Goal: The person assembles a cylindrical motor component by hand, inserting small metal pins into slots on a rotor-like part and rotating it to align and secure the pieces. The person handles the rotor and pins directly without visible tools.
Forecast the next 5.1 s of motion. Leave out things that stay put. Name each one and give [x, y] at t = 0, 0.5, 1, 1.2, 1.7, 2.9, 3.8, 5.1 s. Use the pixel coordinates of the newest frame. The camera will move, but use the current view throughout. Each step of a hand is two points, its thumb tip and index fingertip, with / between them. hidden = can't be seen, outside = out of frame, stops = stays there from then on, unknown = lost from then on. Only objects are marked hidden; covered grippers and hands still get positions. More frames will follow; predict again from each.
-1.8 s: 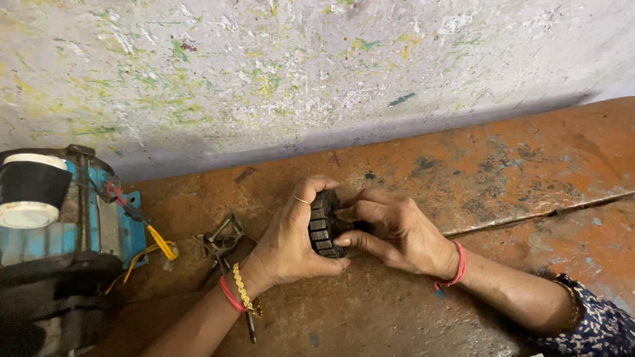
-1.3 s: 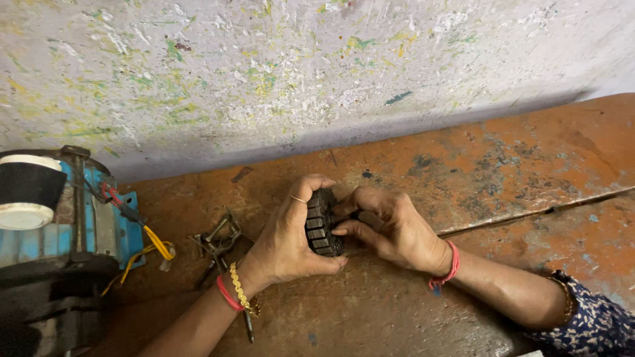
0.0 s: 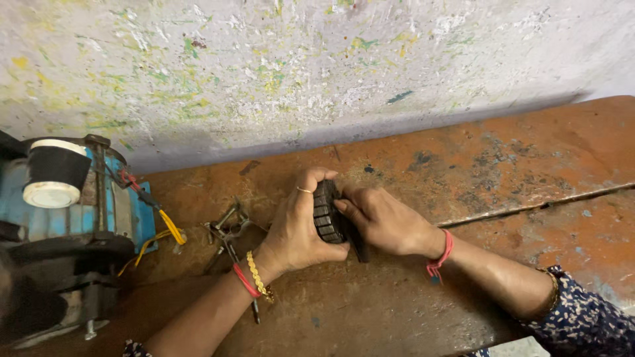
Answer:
dark strip of sandpaper: [357, 241] [353, 222] [347, 226] stops
right hand: [340, 206]/[342, 203] [351, 218]/[342, 191] [340, 203]/[346, 201] [340, 206]/[349, 203] [347, 215]/[342, 193] [352, 213]/[347, 195] [347, 219]/[346, 197] [341, 215]/[340, 189]

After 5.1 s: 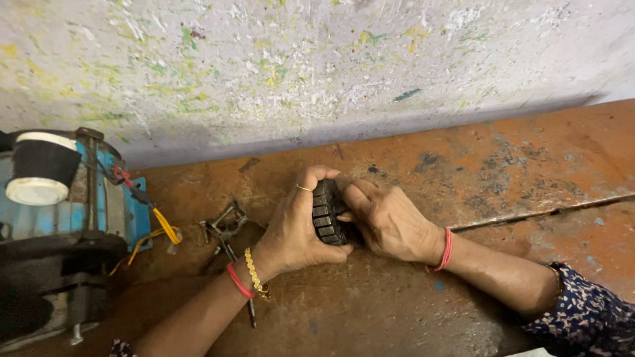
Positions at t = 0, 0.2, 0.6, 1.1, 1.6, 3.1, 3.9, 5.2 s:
slotted metal rotor with shaft and bearing: [328, 212] [330, 213] [329, 215] [330, 212] [332, 214] [331, 213] [330, 212] [324, 195]
dark strip of sandpaper: [353, 232] [354, 234] [355, 240] [355, 232] [371, 231] [373, 207] [392, 195] [381, 201]
left hand: [350, 246]/[330, 173] [348, 246]/[332, 175] [346, 249]/[333, 178] [349, 245]/[333, 173] [349, 251]/[334, 175] [351, 252]/[335, 177] [359, 223]/[324, 185] [355, 203]/[318, 166]
right hand: [344, 219]/[344, 193] [344, 214]/[350, 203] [344, 211]/[350, 205] [345, 220]/[349, 201] [357, 186]/[366, 217] [347, 220]/[344, 211] [379, 173]/[368, 166] [367, 206]/[363, 193]

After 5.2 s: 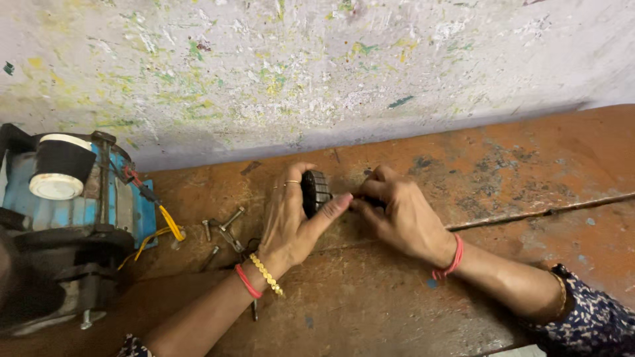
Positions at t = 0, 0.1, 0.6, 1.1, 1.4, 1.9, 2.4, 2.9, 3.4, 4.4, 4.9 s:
slotted metal rotor with shaft and bearing: [317, 194] [312, 193] [311, 193] [308, 194] [304, 192] [304, 192] [304, 195] [300, 204] stops
dark strip of sandpaper: [372, 200] [358, 205] [351, 234] [341, 243] [342, 233] [338, 228] [338, 233] [338, 228] [331, 237] stops
left hand: [346, 201]/[312, 168] [337, 192]/[308, 170] [334, 190]/[309, 172] [330, 186]/[311, 171] [315, 177]/[306, 161] [320, 181]/[309, 166] [320, 183]/[310, 169] [304, 173]/[308, 175] [310, 180]/[308, 179] [314, 181]/[310, 181] [316, 179]/[312, 181]
right hand: [360, 205]/[355, 193] [358, 215]/[347, 190] [350, 215]/[345, 188] [334, 221]/[334, 198] [342, 222]/[334, 189] [337, 215]/[335, 186] [333, 215]/[332, 196] [342, 217]/[336, 190] [326, 213]/[313, 202] [338, 226]/[336, 206] [337, 225]/[333, 209]

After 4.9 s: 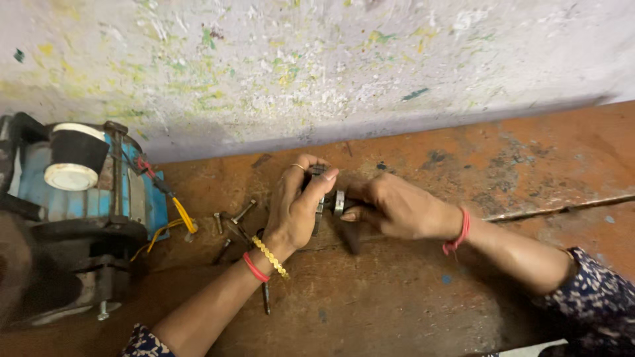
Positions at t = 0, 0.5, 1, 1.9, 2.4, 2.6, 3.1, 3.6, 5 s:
dark strip of sandpaper: [350, 232] [349, 228] [345, 243] [349, 238] [351, 237] [347, 244] [351, 230] [365, 217] [371, 206]
left hand: [332, 173]/[326, 175] [327, 168]/[325, 172] [341, 187]/[331, 174] [335, 178]/[328, 174] [338, 182]/[331, 173] [343, 190]/[331, 175] [329, 175]/[325, 172] stops
right hand: [352, 219]/[348, 203] [366, 222]/[359, 196] [351, 224]/[361, 233] [359, 224]/[349, 211] [377, 218]/[353, 205] [351, 225]/[360, 232] [367, 221]/[362, 203] [381, 197]/[367, 195] [355, 222]/[360, 200]

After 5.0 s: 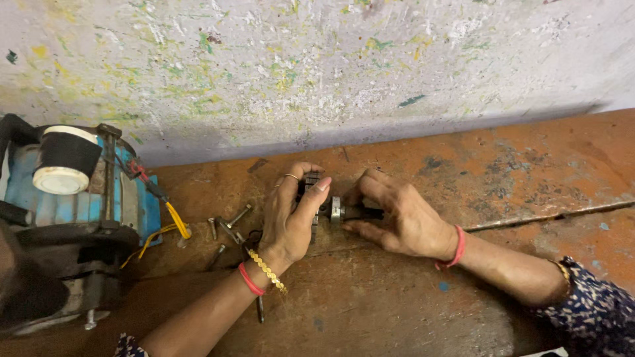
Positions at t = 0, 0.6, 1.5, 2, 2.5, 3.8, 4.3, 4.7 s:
dark strip of sandpaper: [368, 212] [344, 211] [342, 202] [341, 204] [338, 200] [354, 228] [365, 229] [343, 217]
left hand: [325, 182]/[319, 175] [302, 175]/[311, 176] [319, 175]/[317, 168] [324, 180]/[321, 169] [321, 175]/[320, 168] [325, 183]/[324, 168] [333, 191]/[323, 167] [321, 185]/[317, 168]
right hand: [352, 228]/[357, 206] [341, 228]/[338, 196] [352, 219]/[345, 187] [341, 220]/[339, 189] [336, 212]/[348, 193] [360, 215]/[361, 199] [346, 206]/[370, 235] [356, 208]/[350, 189]

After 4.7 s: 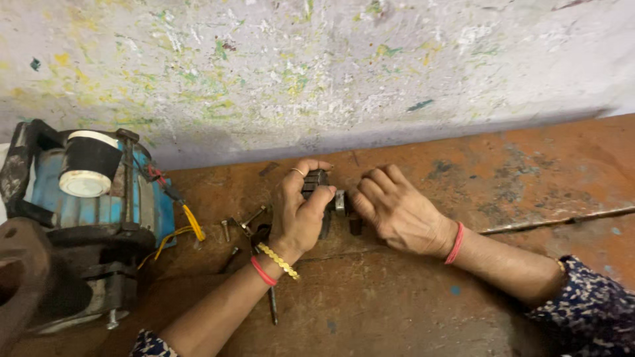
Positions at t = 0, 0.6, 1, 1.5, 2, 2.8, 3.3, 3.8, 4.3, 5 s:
dark strip of sandpaper: [354, 219] [359, 231] [362, 234] [360, 209] [373, 237] [375, 227] [380, 227] [374, 234] [355, 205] [353, 202]
right hand: [366, 210]/[361, 192] [361, 220]/[364, 204] [354, 213]/[367, 211] [377, 213]/[369, 192] [366, 214]/[353, 213] [388, 211]/[377, 196] [371, 215]/[384, 215] [358, 211]/[371, 215] [361, 218]/[359, 189] [362, 217]/[346, 198]

